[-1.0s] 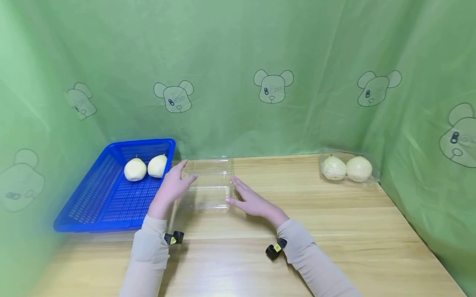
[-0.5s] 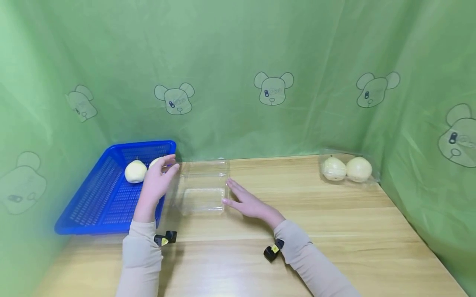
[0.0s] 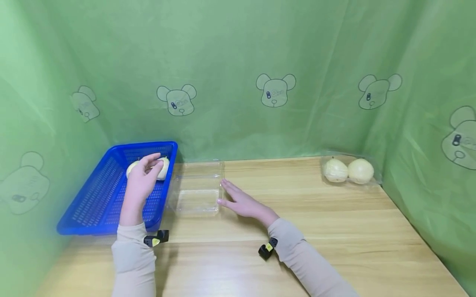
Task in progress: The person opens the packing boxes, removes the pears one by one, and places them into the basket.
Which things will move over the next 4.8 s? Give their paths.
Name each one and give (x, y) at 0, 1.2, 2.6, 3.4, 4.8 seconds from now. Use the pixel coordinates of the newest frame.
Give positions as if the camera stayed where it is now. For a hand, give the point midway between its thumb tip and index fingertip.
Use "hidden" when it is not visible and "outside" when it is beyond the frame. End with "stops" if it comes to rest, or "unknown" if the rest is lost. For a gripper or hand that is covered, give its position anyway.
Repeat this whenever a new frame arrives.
clear plastic clamshell box: (350, 170) (350, 170) (350, 170) (351, 169) (330, 172)
pale yellow pear: (335, 171) (335, 171) (335, 171) (335, 171) (319, 173)
pale yellow pear: (361, 172) (361, 172) (361, 172) (361, 172) (341, 170)
left hand: (175, 157) (207, 153) (289, 152) (313, 161) (318, 170)
right hand: (233, 189) (281, 180) (374, 162) (389, 168) (364, 171)

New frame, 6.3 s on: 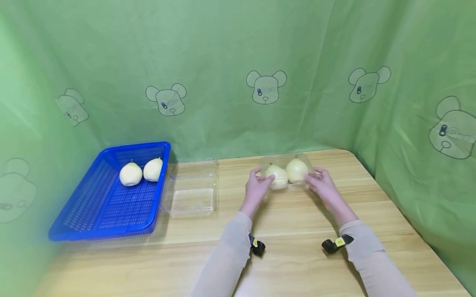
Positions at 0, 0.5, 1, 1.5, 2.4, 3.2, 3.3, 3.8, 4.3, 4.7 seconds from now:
clear plastic clamshell box: (286, 173) (276, 176) (265, 180) stops
pale yellow pear: (276, 177) (265, 181) (254, 185) (250, 187) stops
pale yellow pear: (297, 171) (286, 174) (277, 178) (272, 180) stops
left hand: (279, 171) (268, 174) (257, 178) (251, 179) (246, 174) stops
right hand: (320, 170) (309, 174) (299, 178) (295, 180) (298, 173) (267, 203) (267, 203) (266, 198) stops

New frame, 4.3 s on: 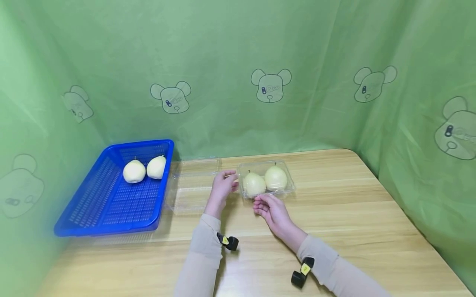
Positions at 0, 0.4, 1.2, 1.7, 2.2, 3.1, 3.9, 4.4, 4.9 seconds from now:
left hand: (249, 173) (249, 173) (253, 176) (253, 175) (254, 176) (256, 181) (257, 177) (256, 176) (254, 173)

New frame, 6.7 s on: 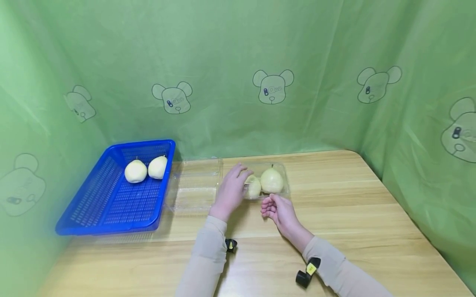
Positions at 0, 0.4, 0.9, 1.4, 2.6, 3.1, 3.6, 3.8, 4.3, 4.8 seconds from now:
clear plastic clamshell box: (262, 181) (261, 182) (259, 183) (258, 179) (258, 175) (258, 174) stops
left hand: (261, 178) (264, 178) (259, 168) (249, 160) (245, 154) (245, 155) (245, 158) (246, 158) stops
right hand: (279, 197) (278, 198) (278, 199) (278, 198) (286, 197) (296, 191) (297, 178) (296, 177) (292, 177) (291, 177)

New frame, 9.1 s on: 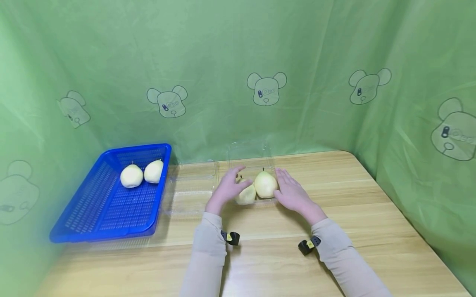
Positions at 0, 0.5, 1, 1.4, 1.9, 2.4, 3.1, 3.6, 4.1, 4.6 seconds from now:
pale yellow pear: (245, 192) (246, 191) (246, 190) (247, 189) (248, 189) (247, 188) (247, 186) (245, 185) (242, 183) (236, 178)
left hand: (260, 172) (265, 181) (266, 184) (267, 188) (268, 188) (268, 185) (267, 181) (265, 178) (261, 174) (255, 170)

